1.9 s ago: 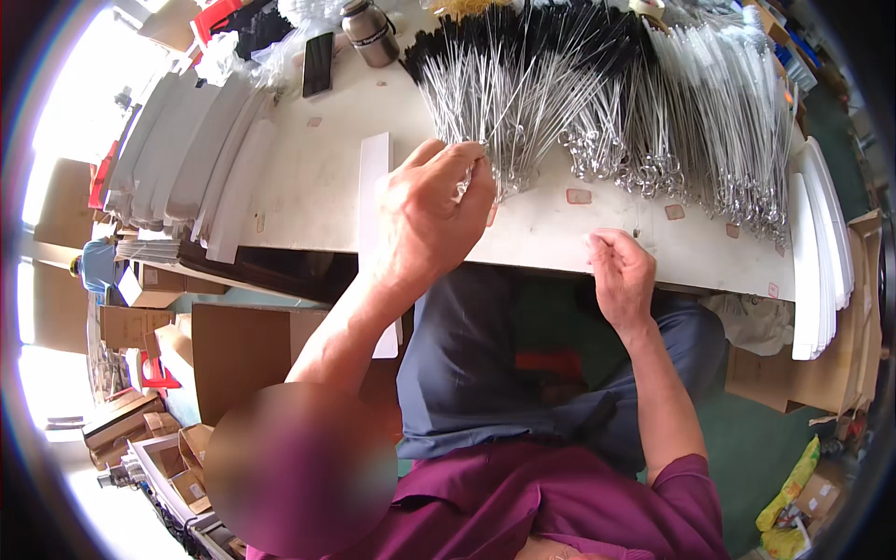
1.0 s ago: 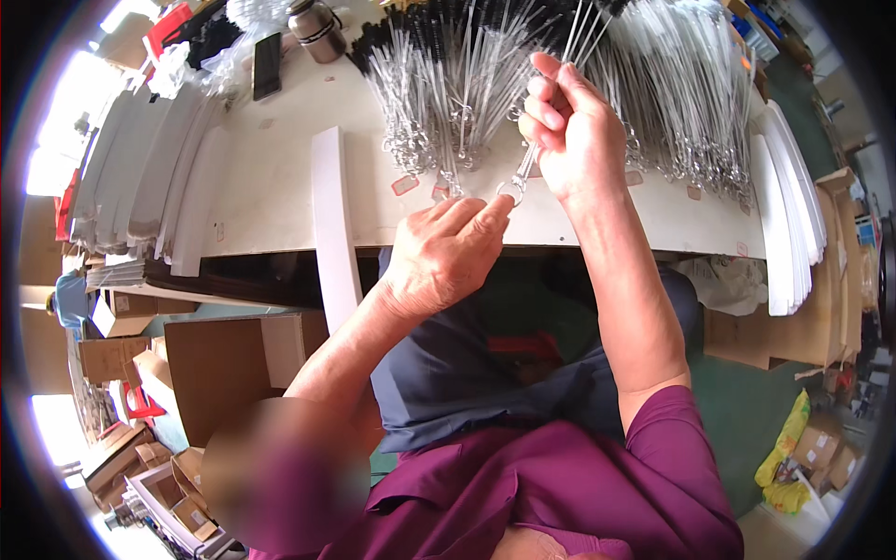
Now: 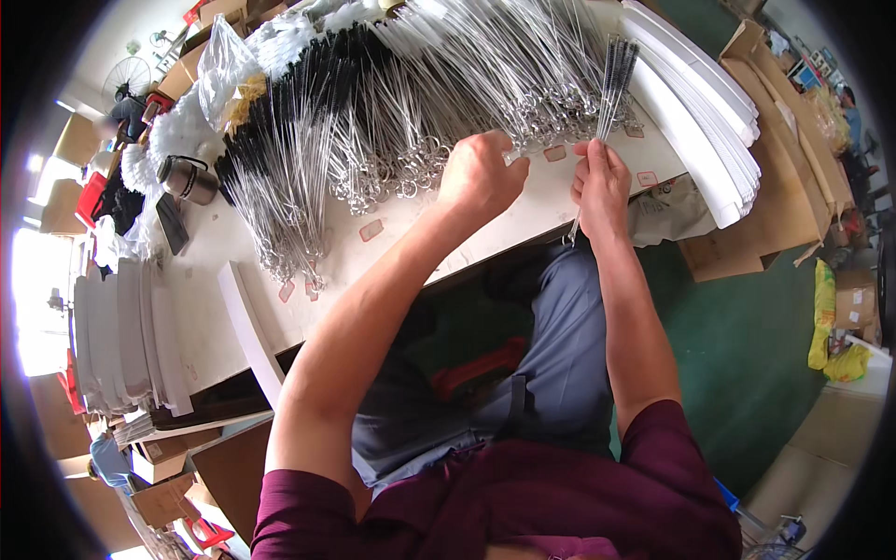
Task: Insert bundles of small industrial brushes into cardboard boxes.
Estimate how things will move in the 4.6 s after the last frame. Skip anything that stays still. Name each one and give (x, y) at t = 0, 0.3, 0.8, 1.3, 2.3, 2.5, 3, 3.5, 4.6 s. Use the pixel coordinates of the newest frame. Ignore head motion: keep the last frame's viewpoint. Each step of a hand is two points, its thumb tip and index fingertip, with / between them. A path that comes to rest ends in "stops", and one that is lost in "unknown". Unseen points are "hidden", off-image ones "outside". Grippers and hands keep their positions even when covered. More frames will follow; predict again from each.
bundle of black-bristled wire brushes: (599, 137) (596, 138) (592, 138) (562, 104) (525, 76) (447, 112) (392, 270) (406, 299) (400, 366)
bundle of white-bristled wire brushes: hidden hidden (476, 94) (486, 83) (315, 122) (308, 236) (371, 293) (401, 302) (391, 367)
long narrow white cardboard box: (249, 336) (249, 336) (249, 336) (249, 336) (249, 336) (249, 336) (249, 336) (249, 336) (230, 354)
left hand: (521, 160)/(505, 147) (525, 147)/(517, 153) (502, 149)/(497, 151) (501, 142)/(497, 148) (173, 87)/(199, 93) (150, 125)/(183, 127) (273, 207)/(281, 210) (289, 250)/(288, 254) (230, 335)/(238, 315)
right hand: (593, 138)/(574, 151) (590, 139)/(569, 154) (586, 142)/(567, 158) (560, 105)/(539, 125) (520, 73)/(505, 93) (440, 106)/(428, 145) (412, 292)/(398, 318) (422, 318)/(413, 337) (426, 382)/(438, 398)

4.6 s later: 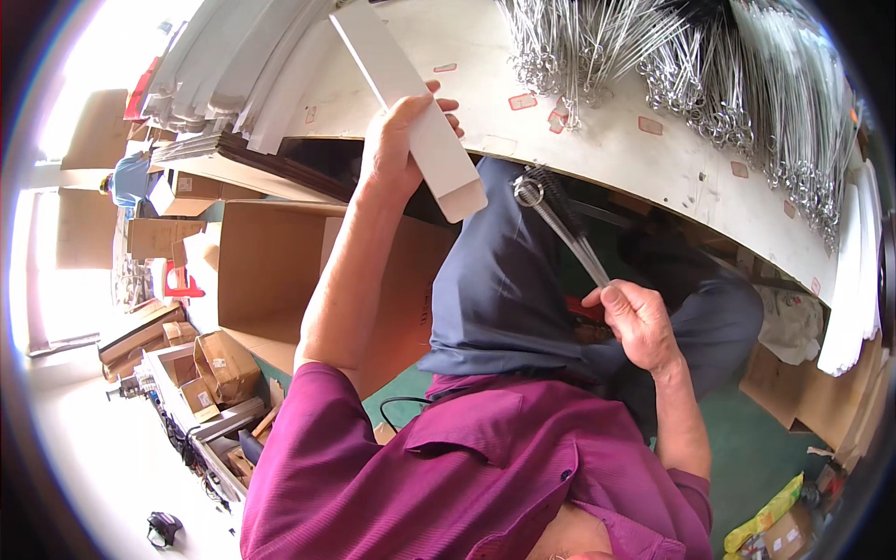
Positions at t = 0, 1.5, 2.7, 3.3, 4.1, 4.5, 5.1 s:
bundle of black-bristled wire brushes: (585, 255) (614, 279) (624, 272) (619, 255) hidden hidden hidden
bundle of white-bristled wire brushes: (575, 249) (611, 280) (619, 261) (610, 256) hidden hidden hidden
long narrow white cardboard box: (409, 112) (505, 202) (509, 286) (507, 287) (505, 288) (513, 286) (518, 289)
left hand: (424, 95)/(436, 86) (561, 280)/(604, 222) (566, 303)/(555, 268) (569, 297)/(555, 261) (571, 298)/(556, 265) (572, 302)/(566, 248) (576, 303)/(590, 246)
right hand: (605, 288)/(590, 309) (596, 264)/(601, 280) (655, 236)/(644, 236) (639, 237)/(630, 233) (596, 259)/(604, 250) (614, 275)/(606, 262) (603, 275)/(600, 256)

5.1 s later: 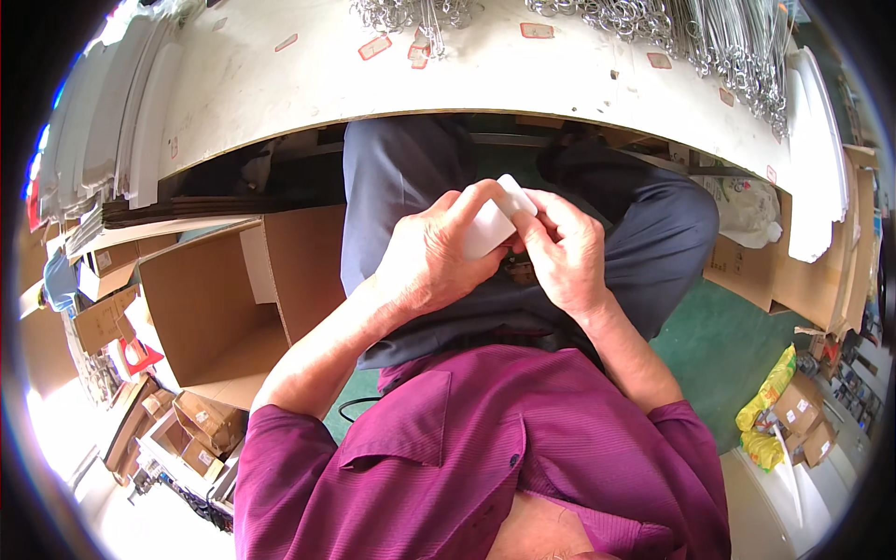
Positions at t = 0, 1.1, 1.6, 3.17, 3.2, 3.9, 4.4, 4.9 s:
long narrow white cardboard box: (427, 256) (429, 262) (423, 261) (157, 121) (157, 123) hidden hidden hidden
left hand: (499, 250)/(496, 184) (497, 247)/(479, 197) (491, 243)/(472, 187) (169, 114)/(165, 108) (171, 114)/(166, 108) (181, 112)/(163, 99) (271, 75)/(263, 68) unknown
right hand: (519, 213)/(511, 191) (506, 196)/(508, 209) (492, 221)/(494, 188) (545, 89)/(546, 90) (546, 89)/(547, 89) (536, 95)/(536, 92) (766, 166)/(782, 156) (785, 213)/(809, 209)

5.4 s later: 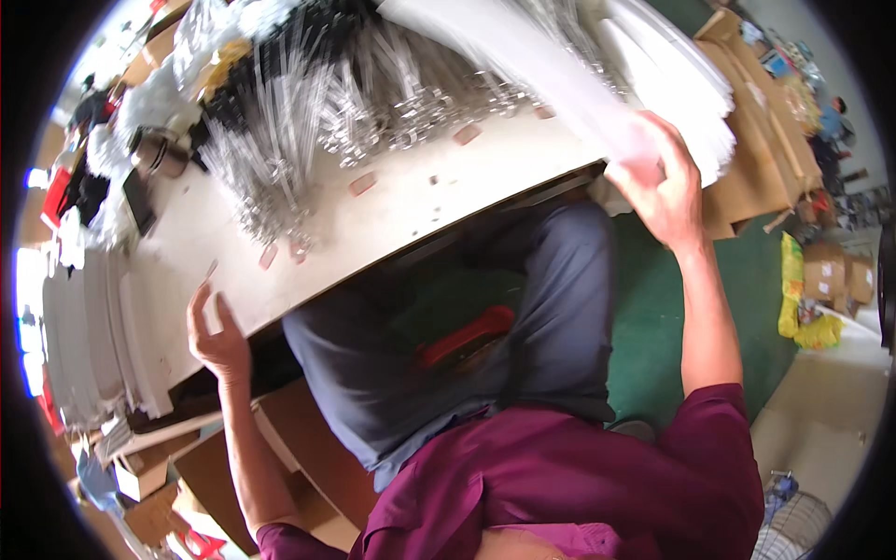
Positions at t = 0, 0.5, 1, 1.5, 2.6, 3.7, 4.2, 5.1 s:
long narrow white cardboard box: (525, 63) (363, 291) (347, 287) (339, 300) (366, 288) (380, 245) (379, 246) (382, 348)
left hand: (214, 297)/(204, 286) (423, 302)/(410, 233) (398, 277)/(388, 226) (397, 281)/(388, 232) (380, 299)/(361, 251) (388, 270)/(357, 228) (319, 316)/(301, 268) (417, 336)/(384, 293)
right hand: (616, 167)/(638, 116) (461, 284)/(424, 243) (455, 258)/(459, 216) (438, 262)/(433, 251) (460, 266)/(428, 220) (440, 241)/(418, 194) (469, 218)/(457, 167) (436, 293)/(434, 262)

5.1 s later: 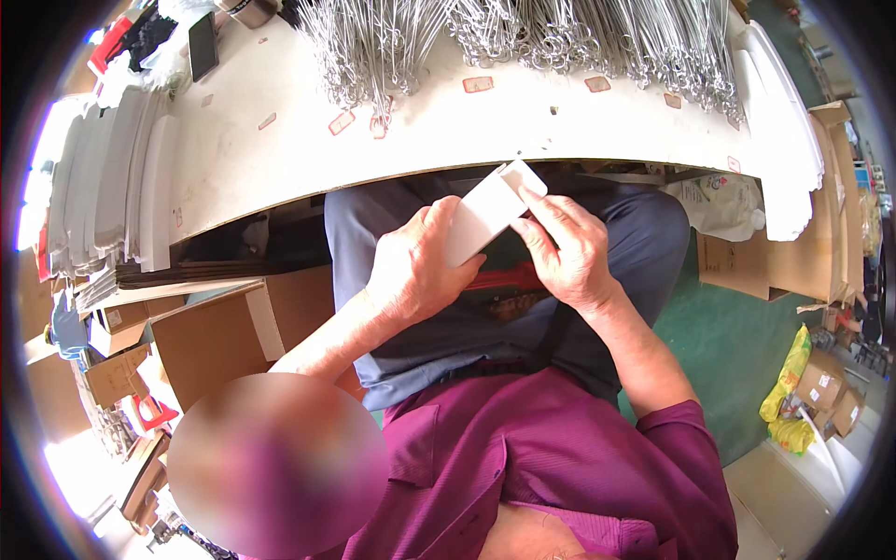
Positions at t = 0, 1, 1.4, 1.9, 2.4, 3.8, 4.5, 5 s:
long narrow white cardboard box: (434, 259) (423, 306) (420, 313) (421, 310) (421, 311) (244, 183) (244, 175) (244, 175)
left hand: (473, 260)/(455, 204) (487, 274)/(482, 226) (488, 271)/(468, 219) (483, 274)/(469, 231) (482, 269)/(464, 227) (271, 99)/(244, 122) (403, 123)/(396, 136) (413, 166)/(424, 177)
right hand: (514, 222)/(527, 190) (492, 245)/(495, 219) (484, 237)/(481, 234) (491, 226)/(490, 238) (472, 260)/(474, 224) (521, 124)/(520, 116) (500, 115)/(500, 116) (387, 59)/(361, 76)

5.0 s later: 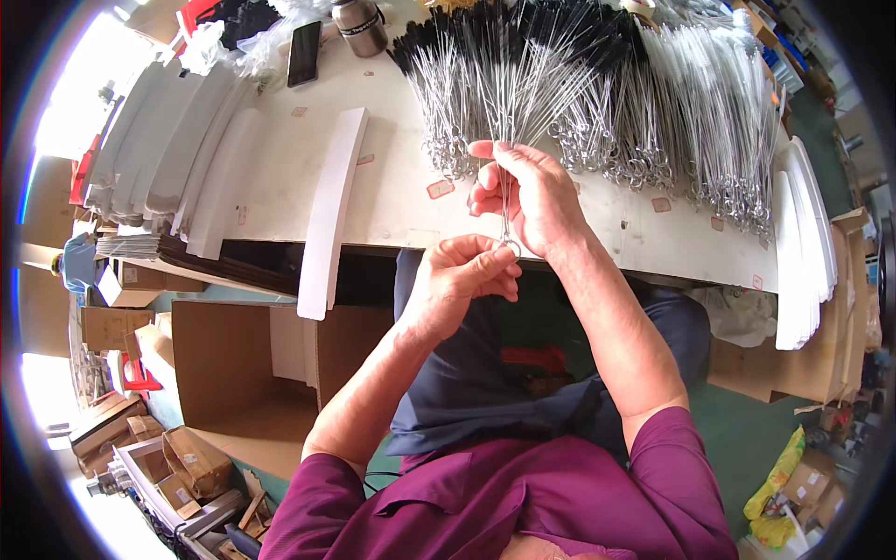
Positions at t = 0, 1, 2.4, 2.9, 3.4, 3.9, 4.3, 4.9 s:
bundle of black-bristled wire brushes: (505, 147) (718, 211) (732, 220) (734, 172) (725, 154) (703, 156) (694, 148) (590, 255)
bundle of white-bristled wire brushes: hidden hidden hidden (723, 121) (739, 85) (717, 91) (655, 137) (581, 261)
left hand: (505, 251)/(510, 263) (581, 164)/(568, 145) (687, 194)/(675, 192) (718, 141)/(710, 138) (723, 54)/(713, 63) outside outside (531, 133)/(518, 145)
right hand: (502, 145)/(473, 152) (708, 213)/(687, 215) (722, 226)/(698, 225) (726, 171)/(708, 173) (720, 148)/(702, 152) (700, 151)/(682, 156) (692, 148)/(654, 160) (599, 286)/(572, 301)

